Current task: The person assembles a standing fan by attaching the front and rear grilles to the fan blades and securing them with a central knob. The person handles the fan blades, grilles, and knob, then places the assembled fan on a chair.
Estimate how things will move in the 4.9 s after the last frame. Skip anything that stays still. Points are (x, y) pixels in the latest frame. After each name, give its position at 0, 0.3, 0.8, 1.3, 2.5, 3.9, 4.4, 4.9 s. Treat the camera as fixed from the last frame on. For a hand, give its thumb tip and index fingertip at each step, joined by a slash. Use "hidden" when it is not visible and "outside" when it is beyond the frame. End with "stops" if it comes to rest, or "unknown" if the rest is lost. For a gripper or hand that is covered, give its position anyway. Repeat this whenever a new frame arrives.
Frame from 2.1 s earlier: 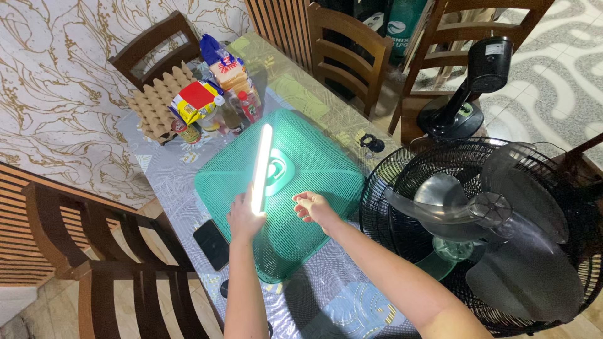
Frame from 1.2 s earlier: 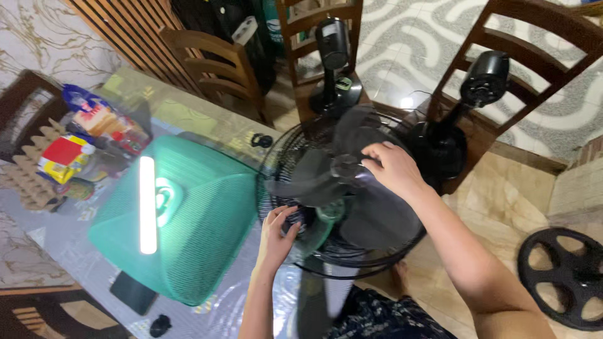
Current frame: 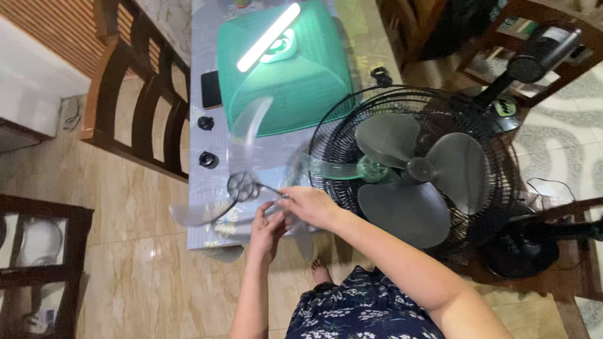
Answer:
narrow smoky transparent fan blade: (242, 186) (239, 199) (256, 184) (256, 183) (280, 219) stops
wide gray fan blade: (419, 169) (419, 169) (419, 169) (420, 173) (239, 177) (258, 172) (253, 173) (253, 173)
green transparent fan blade: (372, 169) (372, 169) (372, 169) (372, 169) (372, 169) (373, 160) (250, 162) (250, 150)
left hand: (280, 215)/(273, 203) (268, 226)/(263, 218) (274, 214)/(271, 202) (270, 204)/(257, 194) (255, 224)/(255, 219) (259, 224)/(245, 227) (239, 221)/(226, 219) (249, 214)/(231, 206)
right hand: (283, 203)/(282, 191) (283, 199)/(280, 190) (330, 196)/(328, 187) (423, 211)/(438, 194) (326, 204)/(319, 191) (409, 190)/(401, 182) (273, 184)/(272, 178) (262, 185)/(267, 170)

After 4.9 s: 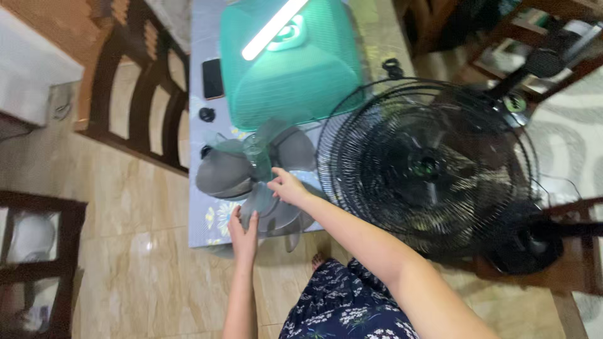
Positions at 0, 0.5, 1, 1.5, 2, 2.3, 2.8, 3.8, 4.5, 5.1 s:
green transparent fan blade: (256, 148) (274, 147) stops
black rear grille with open hub: (425, 166) (425, 166) (429, 168) (426, 149) (357, 131) (316, 116) (326, 118) (317, 120) (306, 102) (301, 95)
black rear grille with open hub: hidden hidden hidden hidden (424, 174) (424, 174) (419, 176) (437, 177) (438, 181) (452, 178)
left hand: (256, 214)/(238, 207) (271, 206)/(246, 195) (349, 198)/(330, 175) (348, 198)/(325, 178) (289, 196)/(287, 174) (268, 196)/(258, 177) (277, 194)/(270, 177) (274, 196)/(266, 181) (268, 191)/(261, 173) (260, 182)/(254, 168)
right hand: (269, 185)/(273, 169) (438, 162)/(437, 152) (526, 166)/(536, 156) (546, 141)/(546, 136) (508, 140)/(507, 132) (517, 172)/(525, 169) (522, 166)/(531, 165) (401, 254)/(395, 226) (398, 249)/(393, 240) (413, 230)/(416, 224)

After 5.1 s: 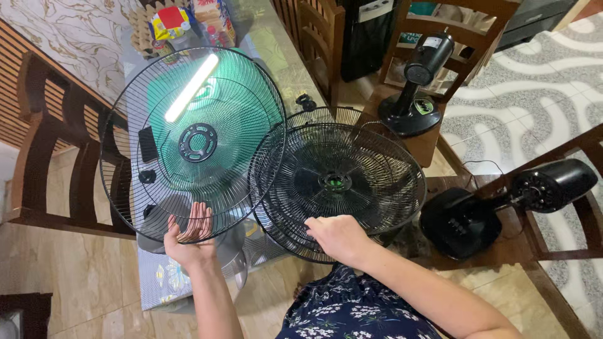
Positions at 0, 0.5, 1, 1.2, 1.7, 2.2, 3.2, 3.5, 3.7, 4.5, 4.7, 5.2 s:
black rear grille with open hub: (197, 142) (216, 146) (229, 159) (233, 168) (238, 172) (246, 157) (233, 130) (238, 128) (258, 126) (340, 136) (296, 120) (157, 166)
black rear grille with open hub: (334, 181) (335, 189) (333, 183) (330, 181) (327, 181) (328, 174) (329, 159) (323, 155) (322, 151) (322, 139) (338, 146) (389, 112)
left hand: (176, 227)/(172, 215) (180, 223)/(178, 210) (192, 238)/(186, 222) (202, 251)/(194, 235) (208, 260)/(199, 246) (210, 242)/(204, 226) (201, 224)/(202, 206) (204, 224)/(203, 205) (214, 220)/(209, 197) (278, 205)/(271, 178) (241, 210)/(237, 183) (141, 277)/(118, 264)
right hand: (309, 234)/(312, 228) (300, 263)/(301, 246) (405, 182)/(417, 168) (405, 175)/(415, 161) (406, 165)/(410, 152) (400, 156)/(409, 152) (416, 178)/(416, 168) (407, 184)/(408, 175) (403, 187)/(405, 174) (403, 196)/(413, 182) (412, 198)/(421, 180) (458, 175)/(469, 160)

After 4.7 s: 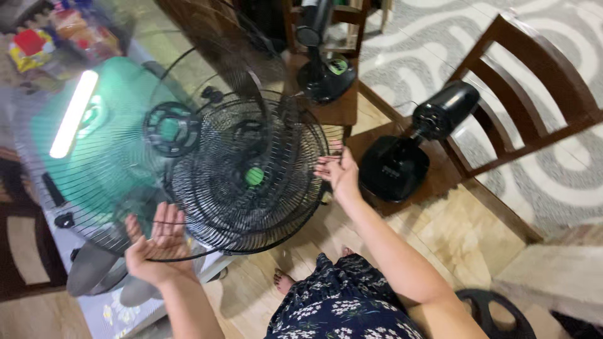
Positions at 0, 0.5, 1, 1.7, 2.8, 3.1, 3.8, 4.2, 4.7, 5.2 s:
black rear grille with open hub: (171, 129) (43, 225) (71, 250) outside (138, 213) (138, 217) (91, 247) (85, 254) (67, 266) (59, 289)
black rear grille with open hub: (247, 137) (277, 89) (205, 107) (116, 199) (104, 204) (124, 219) (83, 248) (78, 256) (60, 271) (50, 292)
black grille with green center: (254, 176) (254, 176) (254, 176) (254, 176) (254, 176) (254, 176) (259, 177) (253, 176) (245, 161) (230, 93)
left hand: (139, 241)/(130, 213) outside outside outside (128, 320)/(122, 305) (132, 315)/(126, 300) outside/(92, 337) outside outside outside
right hand: (329, 164)/(333, 144) (354, 130)/(359, 113) (298, 140)/(298, 117) (217, 186)/(211, 162) (221, 212)/(223, 183) (211, 229)/(217, 209) (315, 156)/(325, 148) (307, 145)/(313, 140) (309, 135)/(311, 129) (315, 99)/(314, 90)

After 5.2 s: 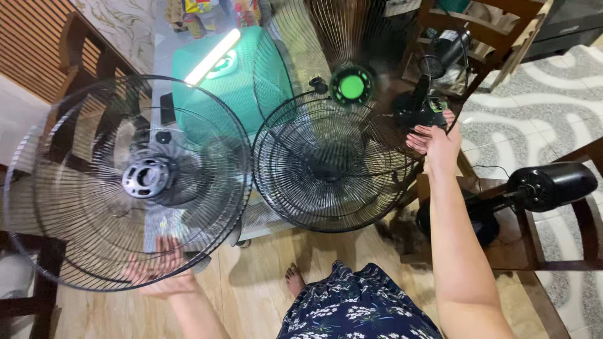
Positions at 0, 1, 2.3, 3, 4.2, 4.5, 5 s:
black rear grille with open hub: (151, 179) (217, 174) (204, 162) (301, 163) (284, 155) (261, 160) (189, 180)
black rear grille with open hub: (144, 178) (217, 171) (204, 160) (301, 161) (284, 153) (262, 159) (193, 176)
black grille with green center: (351, 87) (224, 165) (212, 160) (307, 159) (291, 151) (292, 160) (330, 116)
black grille with solid black center: (325, 165) (325, 165) (442, 74) (332, 127) (308, 150) (305, 154) (355, 103)
left hand: (126, 274)/(131, 253) (182, 247)/(190, 229) (202, 226)/(188, 215) (248, 204)/(260, 195) (226, 202)/(233, 192) (203, 220)/(206, 205) (147, 256)/(149, 245)
right hand: (435, 125)/(436, 116) (348, 131)/(342, 129) (525, 146)/(546, 137) (413, 165)/(420, 151) (373, 204)/(363, 184) (376, 201)/(365, 182) (424, 172)/(413, 157)

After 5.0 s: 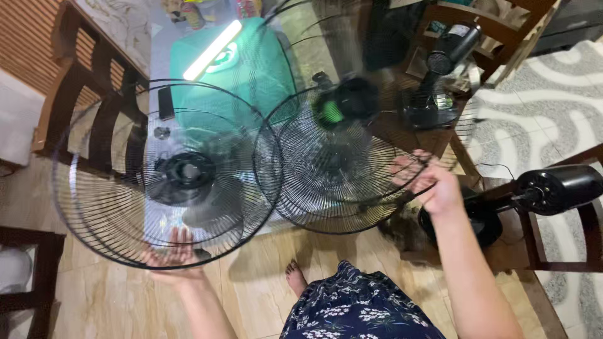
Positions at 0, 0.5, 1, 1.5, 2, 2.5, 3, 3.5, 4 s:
black rear grille with open hub: (187, 176) (134, 168) (216, 146) (253, 143) (243, 140) (177, 149) (124, 157) (154, 136) (237, 118)
black rear grille with open hub: (190, 171) (128, 166) (215, 142) (255, 140) (255, 141) (334, 73) (337, 89) (316, 152) (320, 151)
black grille with green center: (331, 111) (340, 142) (324, 163) stops
black grille with solid black center: (356, 98) (355, 129) (325, 160) stops
left hand: (145, 254)/(147, 242) (106, 269)/(113, 242) (166, 230)/(174, 214) (196, 212)/(196, 198) (190, 209)/(188, 200) (124, 234)/(140, 220) (95, 268)/(104, 246) (124, 248)/(132, 222) (166, 212)/(162, 189)
right hand: (425, 168)/(414, 152) (406, 186)/(406, 172) (380, 175)/(384, 170) (300, 232)/(295, 219) (324, 188)/(321, 184) (456, 104)/(448, 116) (396, 134)/(416, 129) (330, 217)/(332, 217) (370, 161)/(358, 155)

